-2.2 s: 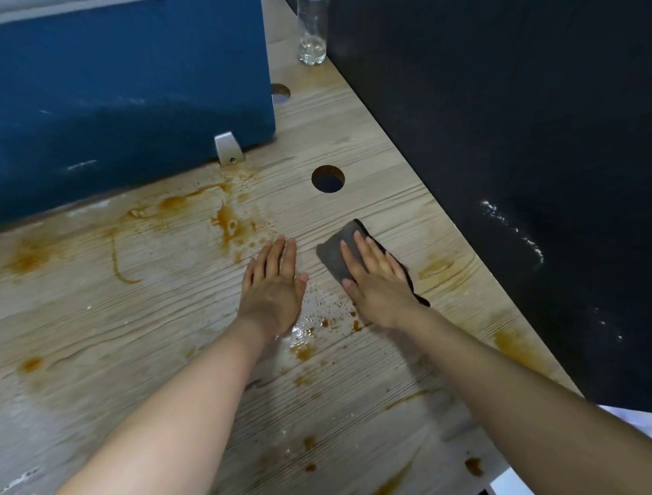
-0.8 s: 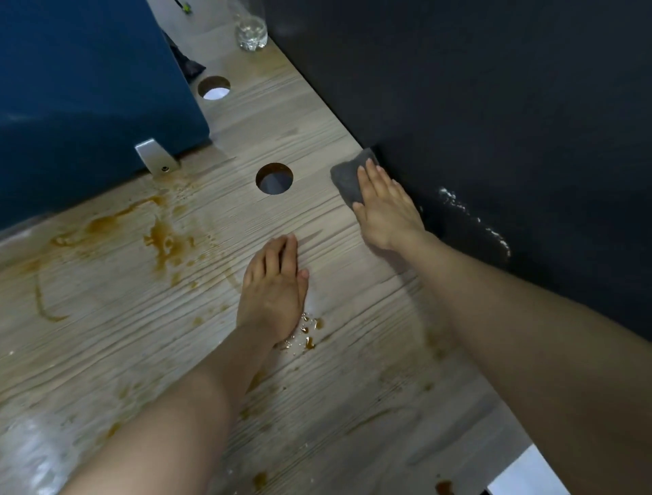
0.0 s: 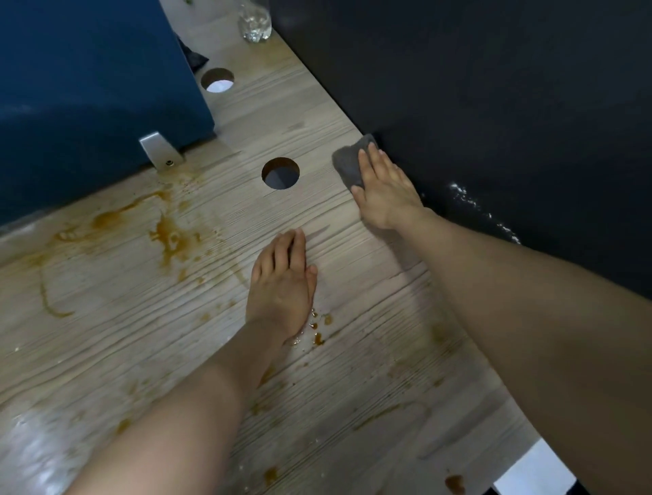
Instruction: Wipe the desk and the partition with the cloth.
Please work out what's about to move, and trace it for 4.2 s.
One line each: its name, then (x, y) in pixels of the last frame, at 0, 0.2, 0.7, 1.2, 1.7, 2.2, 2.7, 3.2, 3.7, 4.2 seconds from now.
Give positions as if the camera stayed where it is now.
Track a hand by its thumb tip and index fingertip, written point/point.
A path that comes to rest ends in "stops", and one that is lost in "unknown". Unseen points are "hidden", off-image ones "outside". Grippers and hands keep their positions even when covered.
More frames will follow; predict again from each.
gray cloth with black trim: (363, 169) (393, 210) (377, 187) (431, 257) (384, 195) (460, 287) (422, 245) (434, 295) (420, 257) (402, 307)
left hand: (308, 258)/(294, 223) (308, 259)/(294, 224) (307, 259)/(293, 224) (309, 259)/(294, 225) (309, 259)/(294, 226) (353, 300)/(347, 259) (349, 314)/(340, 273) (338, 348)/(320, 307) (305, 391)/(281, 349) (307, 396)/(282, 350)
right hand: (354, 182)/(364, 148) (386, 230)/(395, 191) (370, 204)/(380, 167) (416, 274)/(430, 231) (374, 209)/(385, 174) (449, 308)/(459, 265) (416, 259)/(426, 219) (424, 315)/(419, 273) (413, 272)/(414, 233) (396, 324)/(385, 282)

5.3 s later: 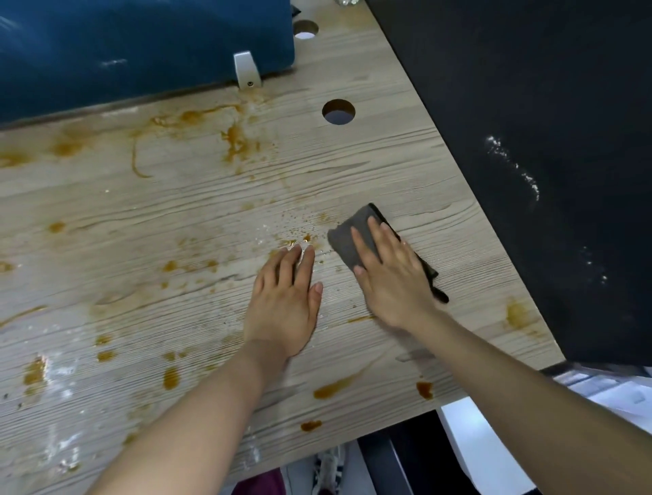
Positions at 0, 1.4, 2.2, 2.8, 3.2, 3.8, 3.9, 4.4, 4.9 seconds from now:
gray cloth with black trim: (369, 243) (347, 206) (353, 188) (428, 268) (398, 314) (384, 308) (405, 286) (452, 331) (463, 224)
left hand: (318, 281)/(307, 246) (316, 280)/(305, 248) (317, 281)/(307, 244) (342, 298)/(334, 268) (343, 299)/(335, 265) (342, 301)/(336, 265) (343, 298)/(336, 262) (386, 295)/(383, 264) (395, 293)/(390, 261)
right hand: (358, 261)/(359, 221) (338, 219)/(339, 183) (341, 203)/(344, 169) (416, 284)/(425, 245) (382, 337)/(390, 292) (367, 329)/(372, 285) (395, 304)/(402, 263) (445, 360)/(447, 307) (455, 235)/(471, 202)

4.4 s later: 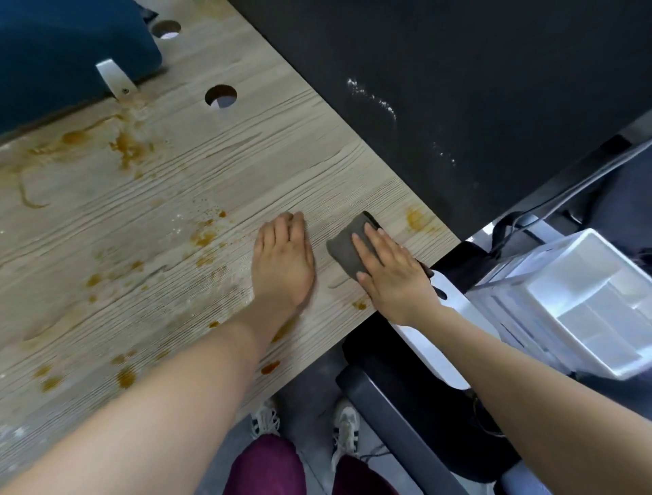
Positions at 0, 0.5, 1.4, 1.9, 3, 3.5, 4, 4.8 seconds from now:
gray cloth with black trim: (364, 248) (355, 162) (390, 195) (390, 198) (348, 256) (346, 244) (348, 225) (301, 340)
left hand: (303, 239)/(295, 214) (313, 236)/(302, 212) (314, 235)/(303, 212) (316, 235)/(304, 211) (261, 293)/(252, 261) (260, 295)/(253, 263) (261, 294)/(254, 262) (263, 319)/(254, 286)
right hand: (362, 271)/(357, 232) (350, 173)/(355, 141) (388, 216)/(390, 182) (397, 217)/(393, 184) (339, 276)/(348, 239) (333, 264)/(344, 227) (337, 241)/(343, 207) (306, 332)/(286, 328)

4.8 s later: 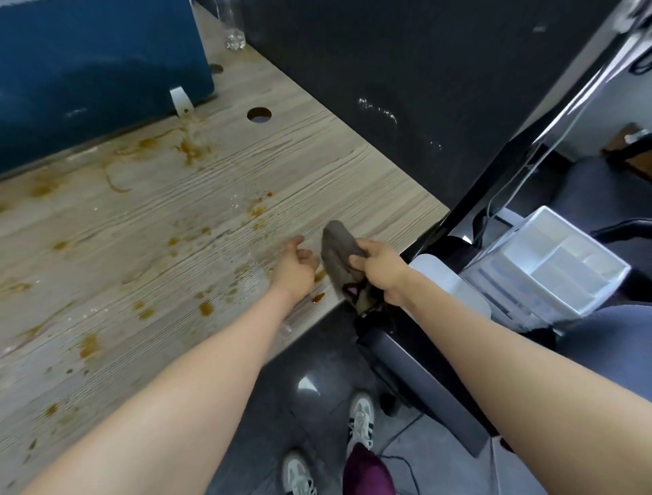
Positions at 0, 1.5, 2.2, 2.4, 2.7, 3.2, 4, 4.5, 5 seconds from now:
gray cloth with black trim: (346, 263) (386, 103) (381, 120) (351, 91) (375, 99) (451, 146) (456, 176) (425, 157) (346, 94)
left hand: (314, 256)/(303, 238) (310, 158)/(309, 139) (311, 158)/(306, 143) (311, 159)/(307, 144) (310, 165)/(310, 150) (373, 215)/(375, 199) (378, 225)/(380, 205) (353, 193)/(358, 185) (298, 140)/(297, 129)
right hand: (350, 258)/(336, 255) (372, 122)/(358, 98) (373, 141)/(379, 141) (334, 111)/(325, 98) (356, 122)/(346, 104) (433, 167)/(430, 160) (426, 196)/(415, 178) (404, 178)/(393, 165) (328, 114)/(320, 102)

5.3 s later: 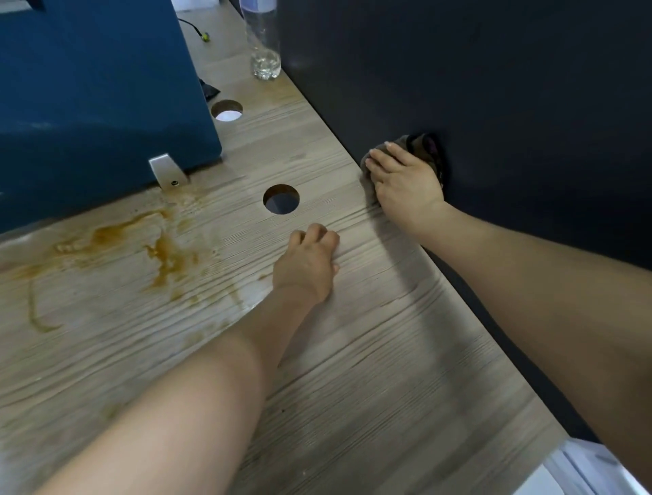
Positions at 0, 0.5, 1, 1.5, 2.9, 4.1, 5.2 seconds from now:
gray cloth with black trim: (407, 160) (510, 268) (623, 414) (420, 471) (245, 175) (191, 204) (199, 219)
left hand: (335, 258)/(334, 235) (373, 337)/(390, 309) (432, 472)/(446, 436) (367, 490)/(371, 462) (144, 265)/(134, 249) (146, 268)/(136, 248) (94, 249)/(98, 224)
right hand: (375, 191)/(367, 165) (469, 299)/(451, 259) (572, 468)/(564, 438) (420, 482)/(422, 417) (226, 173)/(248, 153) (188, 210)/(178, 182) (182, 197)/(187, 175)

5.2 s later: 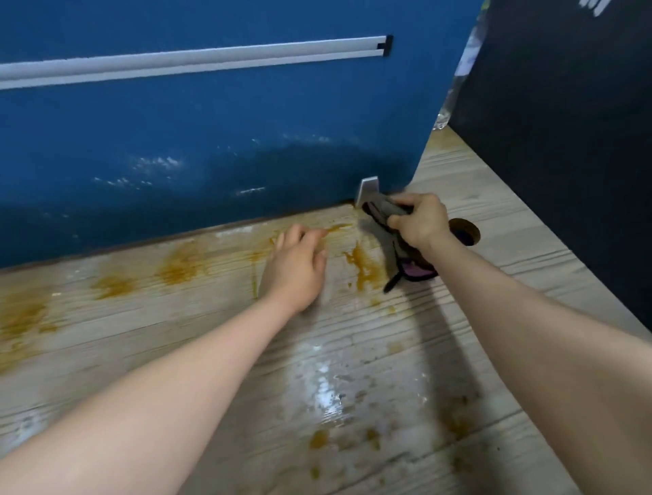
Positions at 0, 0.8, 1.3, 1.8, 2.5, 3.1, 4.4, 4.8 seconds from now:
gray cloth with black trim: (395, 237) (392, 191) (422, 200) (430, 196) (451, 176) (412, 192) (375, 151) (282, 150)
left hand: (323, 245)/(322, 225) (383, 178)/(370, 177) (436, 195)/(403, 180) (413, 169)/(411, 160) (424, 147)/(423, 167) (405, 172)/(404, 176) (225, 211)/(219, 170) (191, 219)/(185, 176)
right hand: (390, 214)/(392, 197) (399, 175)/(391, 163) (436, 180)/(420, 175) (464, 164)/(448, 160) (448, 150)/(443, 131) (414, 176)/(407, 174) (377, 158)/(386, 140) (291, 171)/(293, 133)

